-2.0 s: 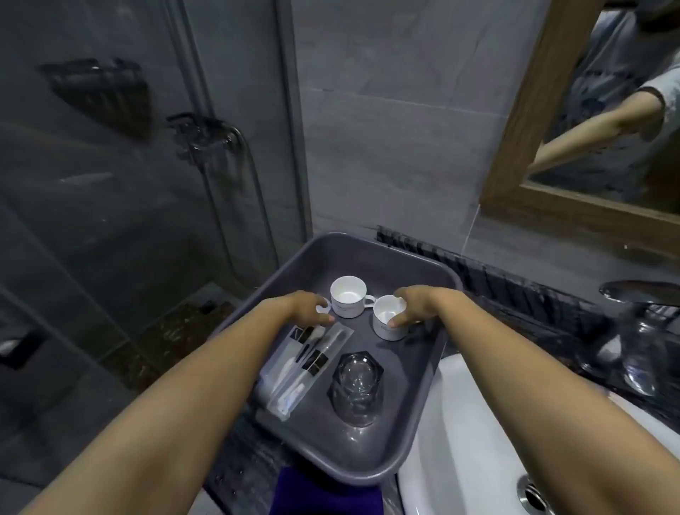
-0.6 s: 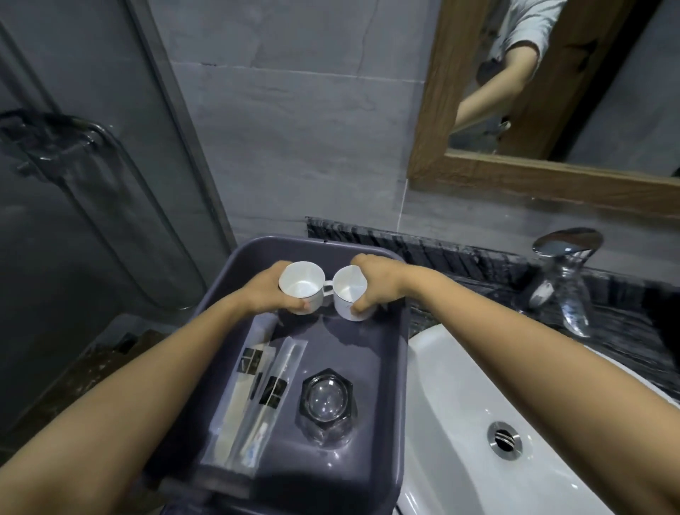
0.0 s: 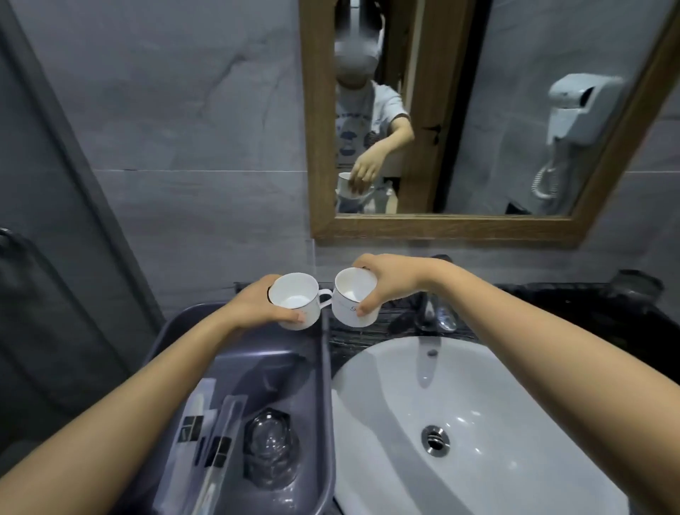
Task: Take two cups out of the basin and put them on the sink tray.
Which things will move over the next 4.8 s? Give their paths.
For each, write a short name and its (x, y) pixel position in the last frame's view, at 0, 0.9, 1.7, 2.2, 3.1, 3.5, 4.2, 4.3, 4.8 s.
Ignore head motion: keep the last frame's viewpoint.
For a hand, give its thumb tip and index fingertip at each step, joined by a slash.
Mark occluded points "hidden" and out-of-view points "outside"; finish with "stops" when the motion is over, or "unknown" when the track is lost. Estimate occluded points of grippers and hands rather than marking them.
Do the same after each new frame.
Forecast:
white cup with handle: (295, 301) (600, 334) (613, 332) (622, 331) (607, 330) stops
white cup with handle: (355, 296) (666, 345) (671, 336) (666, 336) stops
left hand: (307, 321)/(306, 294) (616, 354)/(609, 332) (633, 351)/(599, 323) (662, 348)/(604, 323) (627, 351)/(593, 317) (626, 351)/(592, 316) (577, 354)/(554, 353) (558, 367)/(537, 361) (448, 387)/(436, 378)
right hand: (356, 311)/(352, 272) outside/(655, 323) outside/(670, 309) (679, 349)/(659, 314) (660, 349)/outside (658, 346)/outside (637, 379)/(653, 375) (615, 391)/(626, 395) (482, 391)/(475, 388)

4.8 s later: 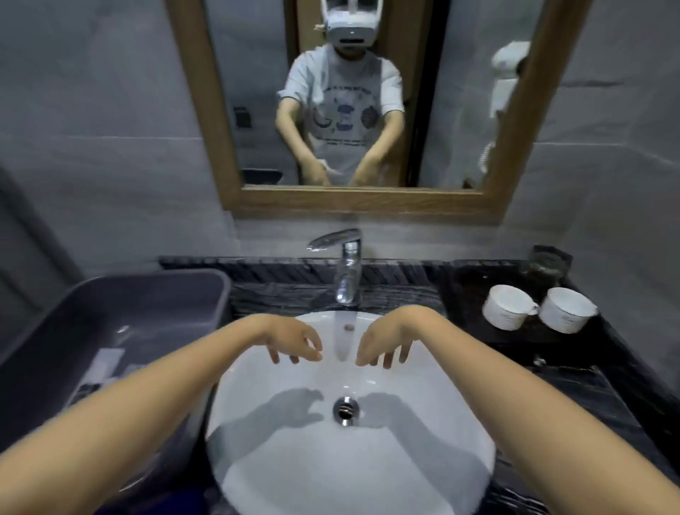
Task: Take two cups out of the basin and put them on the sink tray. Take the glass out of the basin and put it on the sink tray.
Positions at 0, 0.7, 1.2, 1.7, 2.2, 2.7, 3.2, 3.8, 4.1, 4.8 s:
clear faceted drinking glass: hidden (131, 416) (128, 420) (130, 416) (136, 378) (165, 296) (314, 257) (504, 252) (515, 248) (506, 261)
toothbrush in clear packet: hidden (91, 426) (91, 426) (95, 421) (95, 408) (130, 317) (247, 262) (423, 280) (450, 276) (446, 282)
cream comb in packet: hidden (42, 442) (42, 442) (70, 444) (63, 431) (93, 348) (221, 294) (413, 303) (444, 299) (440, 304)
cream comb in packet: (93, 380) (93, 380) (79, 401) (95, 402) (97, 384) (125, 301) (230, 247) (386, 264) (409, 263) (407, 279)
left hand: (323, 357)/(323, 349) (80, 358)/(87, 349) (95, 406)/(70, 369) (115, 412)/(87, 394) (113, 398)/(110, 387) (144, 309)/(148, 304) (252, 254)/(251, 245) (405, 269)/(408, 262) (427, 269)/(429, 263) (424, 281)/(425, 275)
right hand: (355, 361)/(361, 359) (120, 352)/(129, 345) (135, 435)/(115, 389) (144, 429)/(115, 387) (143, 386)/(137, 343) (170, 299)/(169, 252) (313, 252)/(317, 204) (499, 243)/(510, 208) (507, 238)/(520, 225) (492, 258)/(515, 255)

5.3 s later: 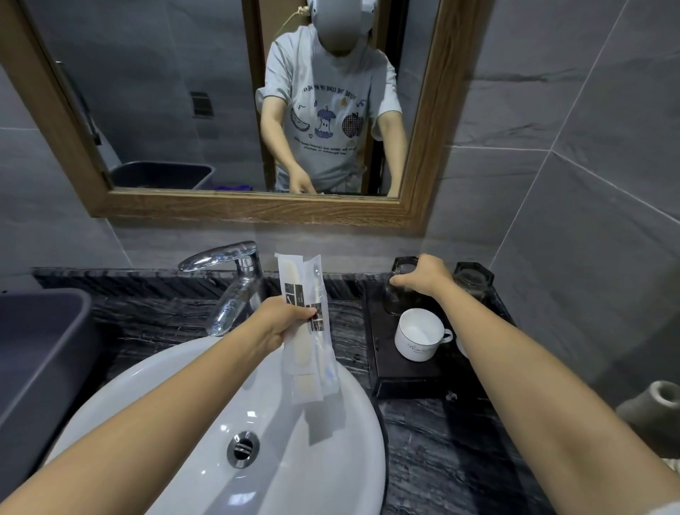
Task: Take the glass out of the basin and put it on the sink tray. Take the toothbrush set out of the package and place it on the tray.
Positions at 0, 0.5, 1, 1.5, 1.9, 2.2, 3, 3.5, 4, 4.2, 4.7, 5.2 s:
toothbrush in clear packet: (321, 322) (321, 325) (335, 323) (376, 343) (367, 357) (361, 360) (386, 379) (393, 402) (422, 430) (434, 426) (444, 421) (506, 456)
cream comb in packet: (304, 350) (304, 353) (317, 348) (354, 363) (344, 380) (340, 384) (360, 399) (366, 420) (391, 450) (403, 454) (405, 441) (383, 413)
cream comb in packet: (296, 312) (297, 315) (313, 310) (351, 325) (341, 342) (336, 346) (358, 362) (364, 381) (390, 403) (398, 405) (396, 394) (370, 376)
dark tray drawer with knob: (449, 393) (449, 393) (449, 393) (449, 393) (452, 392) (448, 391) (475, 461) (478, 484) outside stops
left hand: (314, 316)/(317, 308) (315, 319)/(318, 310) (330, 314)/(333, 307) (369, 332)/(372, 325) (359, 347)/(364, 339) (354, 351)/(358, 343) (377, 369)/(382, 361) (386, 390)/(391, 381) (418, 414)/(420, 405) (432, 413)/(435, 406) (430, 407)/(429, 392) (388, 371)/(395, 366)
right hand: (391, 280)/(413, 281) (387, 279)/(418, 268) (394, 276)/(425, 257) (440, 351)/(445, 343) (442, 391)/(456, 392) (446, 395)/(452, 392) (472, 458)/(481, 460) (455, 466)/(456, 457) (458, 461)/(456, 457) (424, 424)/(428, 435) (446, 416)/(440, 414) (507, 453)/(514, 457)

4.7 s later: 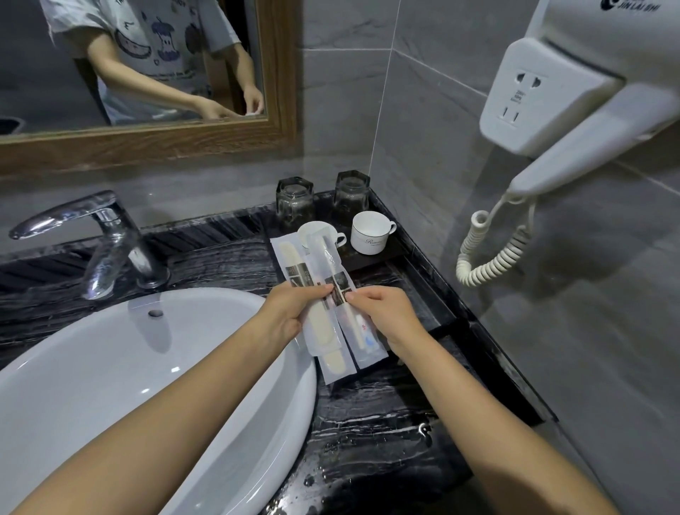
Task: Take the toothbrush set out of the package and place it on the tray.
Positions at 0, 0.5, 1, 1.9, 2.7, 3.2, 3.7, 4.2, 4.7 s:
toothbrush in clear packet: (347, 298) (400, 312) (392, 301) stops
cream comb in packet: (321, 326) (299, 312) (301, 307) (324, 302) (384, 313) (359, 314) (361, 315) (363, 315) (359, 309)
cream comb in packet: (305, 293) (279, 287) (281, 286) (300, 277) (284, 292) (285, 296) (290, 295) (294, 295) (299, 294)
left hand: (335, 293)/(332, 282) (293, 277)/(300, 272) (295, 276)/(302, 271) (310, 264)/(322, 261) (295, 281)/(297, 280) (291, 286)/(294, 285) (297, 285)/(300, 283) (302, 284)/(303, 282) (307, 283)/(308, 282)
right hand: (348, 295)/(344, 296) (400, 310)/(405, 311) (392, 297)/(406, 299) (327, 301)/(321, 317) (386, 322)/(390, 317) (376, 326)/(376, 318) (386, 325)/(374, 321) (386, 318)/(375, 318) (398, 317)/(408, 301)

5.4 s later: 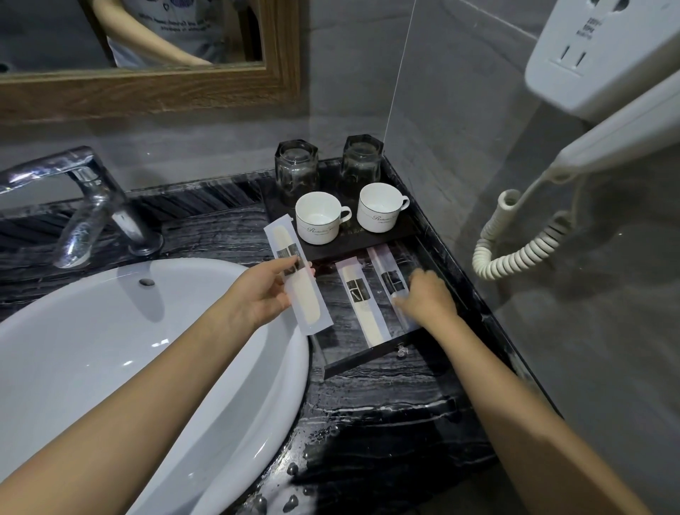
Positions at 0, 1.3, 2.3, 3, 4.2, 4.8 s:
cream comb in packet: (297, 275) (339, 298) (329, 310) (328, 308) hidden hidden
dark tray drawer with knob: (399, 344) (399, 344) (399, 344) (396, 341) (361, 268) (358, 262)
left hand: (301, 262)/(306, 259) (300, 255)/(303, 239) (297, 265)/(304, 246) (304, 264)/(304, 248) (306, 268)/(300, 251) (310, 294)/(300, 256)
right hand: (393, 295)/(413, 278) (358, 306)/(361, 305) (342, 324)/(345, 307) (397, 339)/(395, 334) (366, 289)/(362, 268) (352, 300)/(361, 261)

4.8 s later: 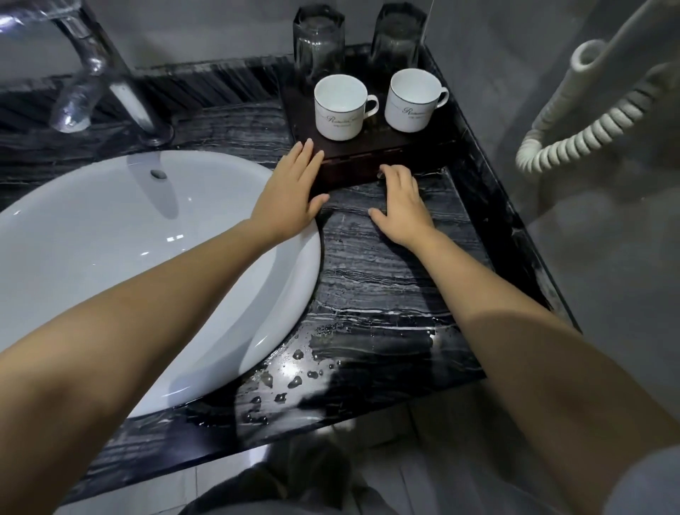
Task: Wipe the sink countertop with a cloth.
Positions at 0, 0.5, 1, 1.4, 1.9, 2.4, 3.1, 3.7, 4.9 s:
purple cloth: hidden hidden outside outside outside outside (244, 428) (471, 329) (372, 291)
left hand: (325, 194)/(317, 151) (240, 275)/(242, 245) outside/(9, 451) outside outside outside (190, 455)/(220, 403) (442, 319)/(459, 301) (293, 321)/(290, 278)
right hand: (370, 207)/(383, 166) (303, 282)/(328, 244) (54, 490)/(116, 422) outside outside outside (275, 428)/(268, 404) (501, 333)/(501, 317) (354, 300)/(341, 265)

